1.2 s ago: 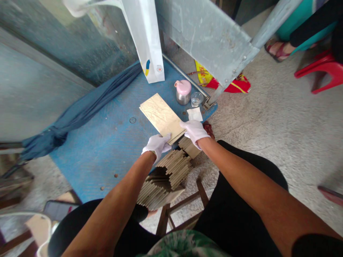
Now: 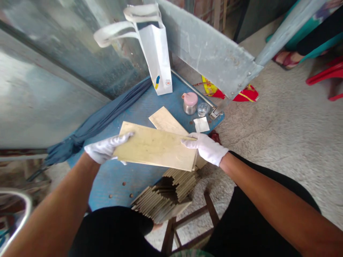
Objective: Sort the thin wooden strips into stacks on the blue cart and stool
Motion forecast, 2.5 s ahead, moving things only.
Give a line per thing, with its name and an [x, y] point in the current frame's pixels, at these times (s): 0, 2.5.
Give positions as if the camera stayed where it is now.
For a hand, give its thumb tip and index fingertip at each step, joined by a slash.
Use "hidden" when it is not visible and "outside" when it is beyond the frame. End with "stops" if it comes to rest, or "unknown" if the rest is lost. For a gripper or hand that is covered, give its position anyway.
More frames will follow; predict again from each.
left hand: [130, 138]/[135, 139] [212, 159]/[209, 154]
right hand: [181, 141]/[181, 141] [208, 105]/[211, 119]

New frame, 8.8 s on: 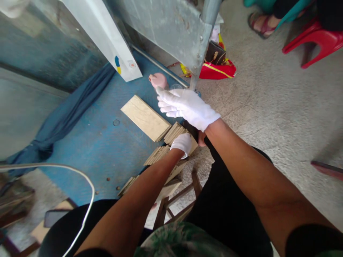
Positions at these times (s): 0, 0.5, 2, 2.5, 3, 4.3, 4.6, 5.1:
left hand: [191, 141]/[189, 138] [177, 178]/[177, 172] unknown

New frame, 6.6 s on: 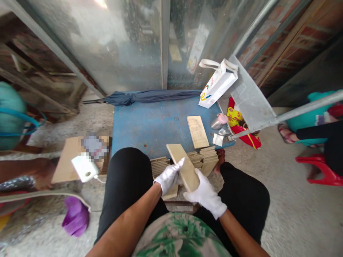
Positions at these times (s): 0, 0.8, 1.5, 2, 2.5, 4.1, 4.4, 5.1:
bunch of thin wooden strips: [183, 166] [191, 177] [207, 191] [210, 173] [207, 171] hidden hidden hidden
bunch of thin wooden strips: [198, 131] [198, 131] [198, 131] [198, 131] [198, 131] [196, 129] [197, 128] [185, 161]
left hand: [184, 162]/[188, 167] [195, 190]/[194, 187] [192, 202]/[188, 197] [190, 198]/[187, 195] [191, 197]/[188, 196] [190, 192]/[191, 194] [191, 190]/[190, 193] [191, 163]/[193, 166]
right hand: [185, 195]/[195, 170] [202, 179]/[197, 163] [222, 190]/[218, 191] [213, 176]/[215, 173] [210, 169]/[209, 169] [191, 140]/[205, 129] [194, 138]/[205, 129] [187, 186]/[196, 163]

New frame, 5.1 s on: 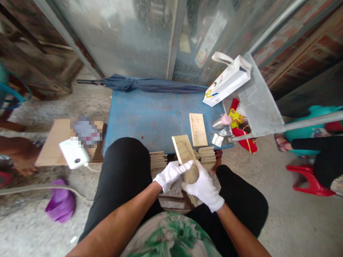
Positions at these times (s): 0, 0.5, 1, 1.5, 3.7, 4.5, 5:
bunch of thin wooden strips: [185, 158] [190, 160] [196, 194] [202, 186] hidden hidden hidden
bunch of thin wooden strips: [198, 129] [198, 129] [198, 129] [198, 129] [197, 125] [199, 124] [182, 162]
left hand: [193, 162]/[193, 164] [191, 175]/[188, 171] [188, 202]/[188, 199] [185, 203]/[181, 196] unknown
right hand: [184, 184]/[195, 161] [199, 174]/[210, 153] [202, 199]/[201, 192] [213, 187]/[211, 186] [189, 140]/[206, 130] [200, 132]/[198, 135] [183, 184]/[185, 164]

